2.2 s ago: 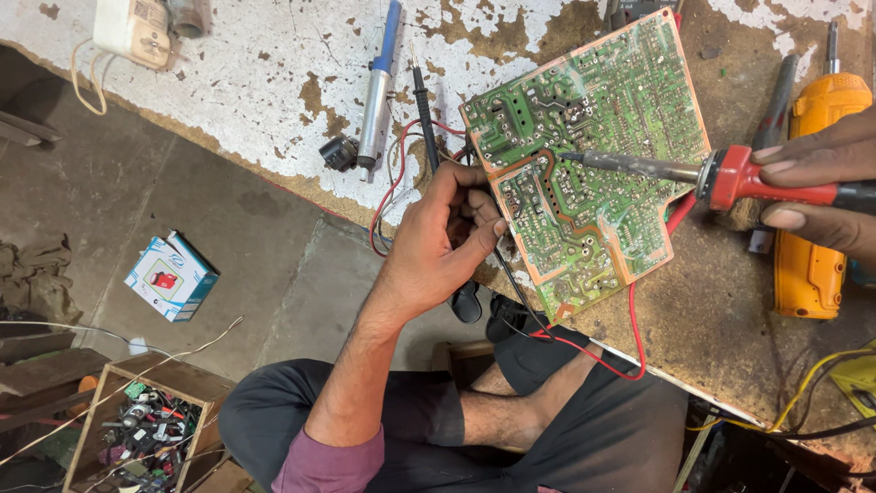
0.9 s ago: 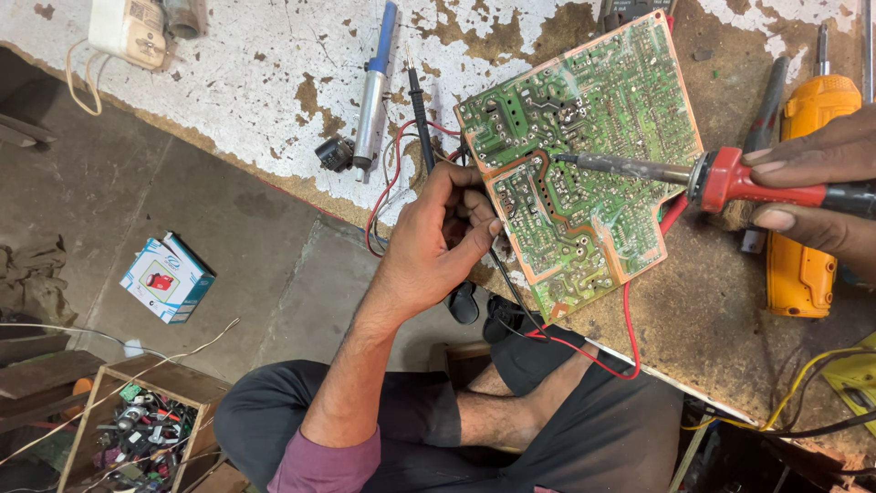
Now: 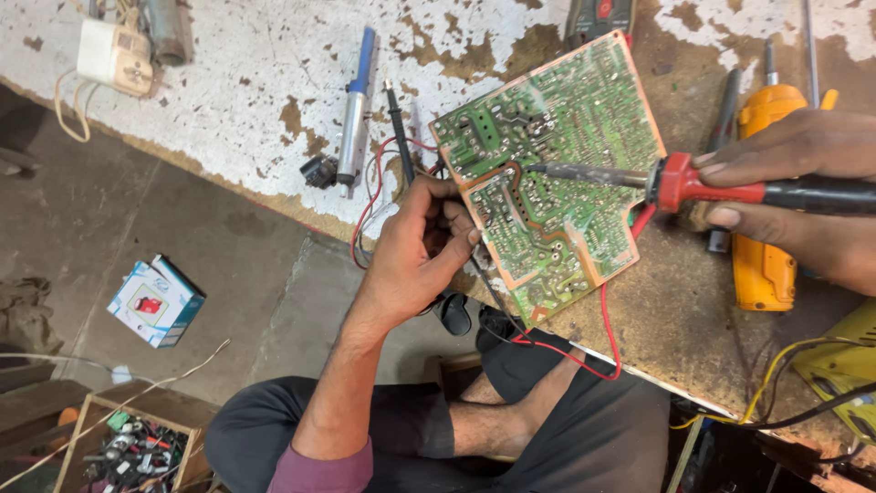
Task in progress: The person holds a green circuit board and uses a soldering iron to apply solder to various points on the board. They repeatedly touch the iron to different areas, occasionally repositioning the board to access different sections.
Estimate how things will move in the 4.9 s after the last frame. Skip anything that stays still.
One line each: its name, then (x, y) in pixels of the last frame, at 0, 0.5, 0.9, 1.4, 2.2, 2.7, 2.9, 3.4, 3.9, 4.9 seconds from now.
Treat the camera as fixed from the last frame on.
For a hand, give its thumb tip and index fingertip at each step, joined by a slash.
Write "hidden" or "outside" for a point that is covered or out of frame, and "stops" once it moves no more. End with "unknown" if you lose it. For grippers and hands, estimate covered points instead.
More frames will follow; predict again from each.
red and black soldering iron: (695, 185) (684, 187) (693, 176) (681, 174) (681, 178) (685, 179) (685, 180) (671, 195) (677, 191) (680, 190)
right hand: (726, 212)/(720, 175) (713, 218)/(709, 172) (726, 204)/(723, 164) (706, 207)/(702, 163) (709, 205)/(709, 166) (711, 208)/(712, 169) (706, 210)/(708, 169) (692, 233)/(689, 189) (699, 225)/(702, 184) (699, 224)/(700, 179)

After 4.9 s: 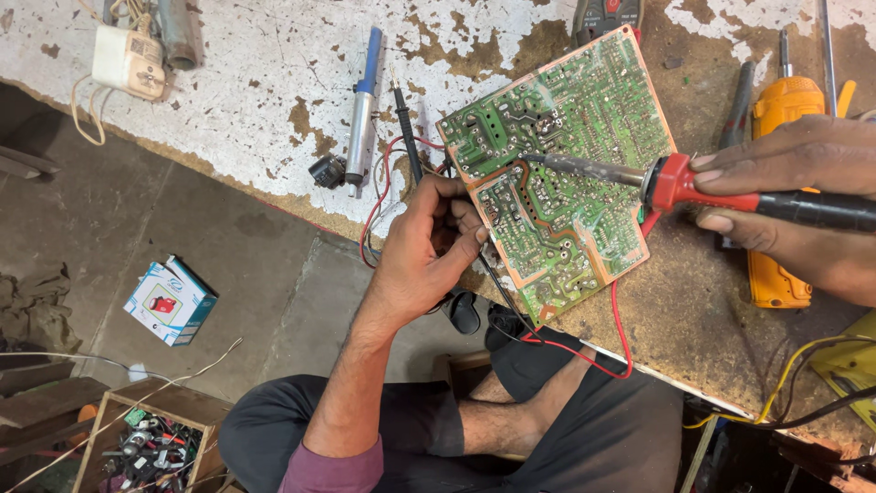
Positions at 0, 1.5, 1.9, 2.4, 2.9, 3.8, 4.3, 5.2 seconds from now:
green circuit board: (558, 171) (560, 166) (554, 165) (556, 166) (553, 165) (552, 164) (545, 164) (531, 172)
red and black soldering iron: (690, 188) (716, 173) (702, 174) (709, 162) (697, 166) (685, 176) (686, 163) (715, 152)
left hand: (482, 232)/(470, 198) (485, 243)/(475, 194) (496, 245)/(472, 196) (497, 246)/(473, 197) (494, 245)/(469, 197) (492, 245)/(467, 195) (488, 242)/(465, 194) (477, 240)/(459, 189)
right hand: (710, 222)/(711, 177) (732, 202)/(735, 157) (719, 204)/(718, 158) (727, 188)/(727, 143) (714, 200)/(721, 154) (702, 215)/(707, 175) (705, 197)/(706, 153) (727, 193)/(724, 136)

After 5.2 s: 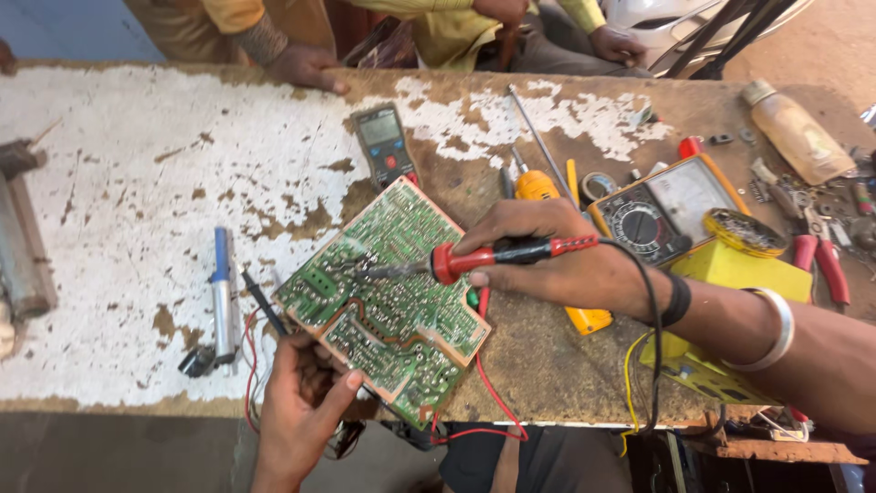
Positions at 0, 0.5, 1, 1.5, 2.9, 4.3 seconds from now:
green circuit board: (383, 301) (371, 305) (356, 304) (358, 302) (367, 301) (367, 300)
left hand: (355, 374)/(329, 335) (340, 379)/(318, 333) (328, 379)/(305, 336) (328, 378)/(307, 335) (337, 378)/(314, 330) (334, 376)/(314, 328)

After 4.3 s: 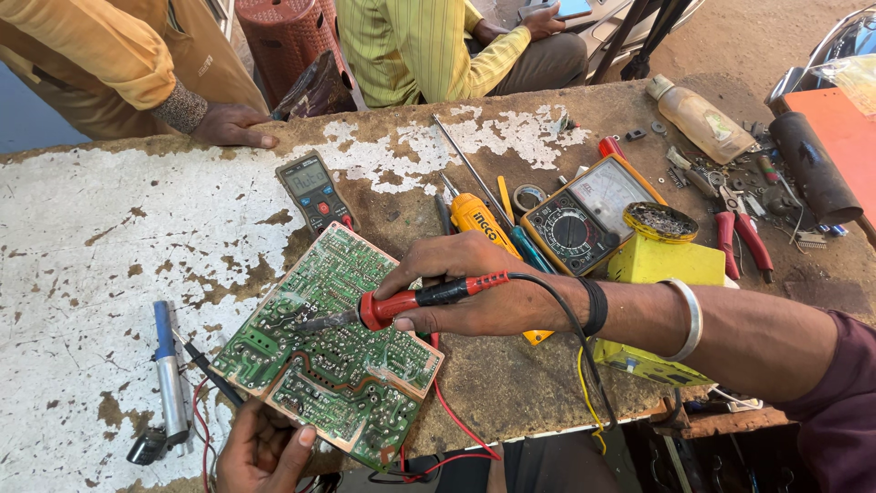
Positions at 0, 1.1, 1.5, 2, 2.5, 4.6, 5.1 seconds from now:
green circuit board: (330, 345) (353, 333) (350, 338) stops
red and black soldering iron: (389, 307) (448, 257) (462, 249) (467, 247) (470, 244) hidden hidden
left hand: (305, 428)/(279, 382) (326, 414)/(303, 363) (326, 419)/(300, 368) stops
right hand: (404, 331)/(384, 297) (460, 272)/(448, 247) (472, 258)/(467, 235) (478, 258)/(473, 235) (480, 256)/(471, 237) unknown

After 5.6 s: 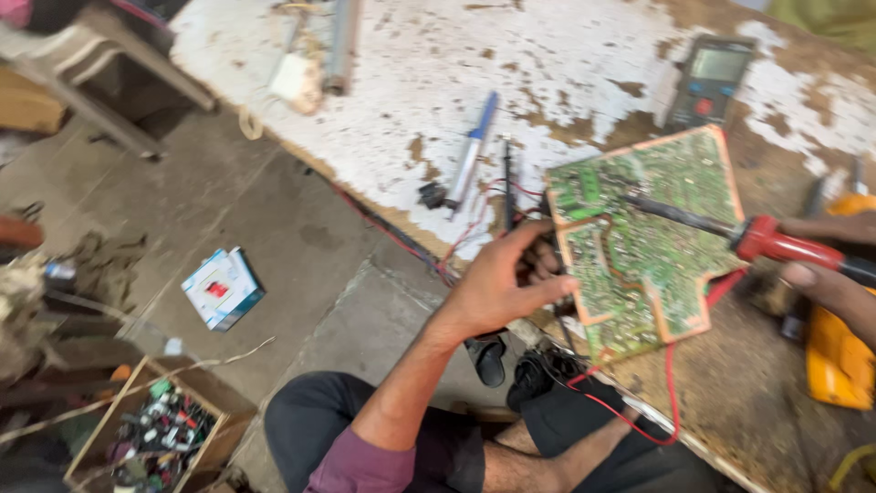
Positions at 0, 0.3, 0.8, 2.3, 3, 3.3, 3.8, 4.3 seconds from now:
red and black soldering iron: (772, 242) (767, 245) (766, 243) (769, 214) (741, 246) (726, 264) (714, 269) (715, 263)
right hand: (792, 271)/(794, 231) (782, 274)/(791, 236) (784, 276)/(795, 233) (807, 217)/(765, 204) (758, 286)/(760, 236) (736, 310)/(746, 253) (724, 314)/(735, 262) (732, 308)/(734, 255)

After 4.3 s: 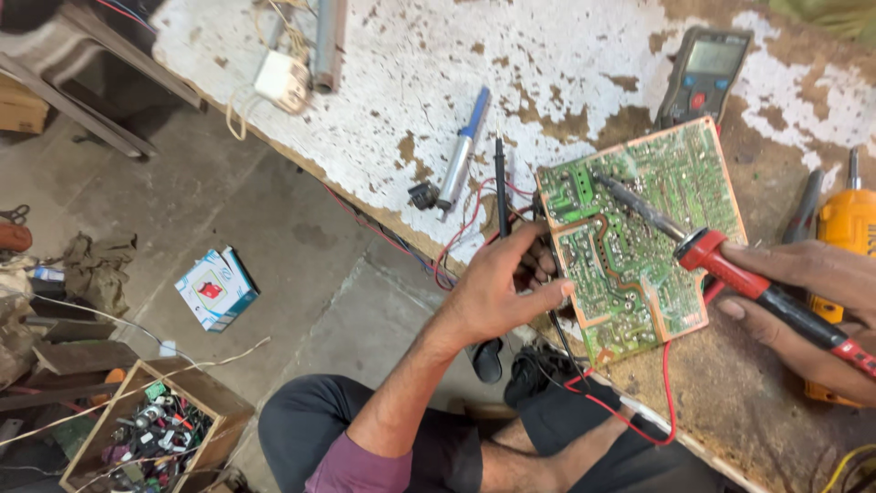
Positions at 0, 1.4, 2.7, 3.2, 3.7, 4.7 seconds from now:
red and black soldering iron: (714, 260) (722, 255) (730, 253) stops
right hand: (732, 306)/(733, 251) (737, 309)/(739, 246) (745, 298)/(748, 239) (743, 298)/(747, 238) (748, 299)/(753, 240) (745, 297)/(743, 240)

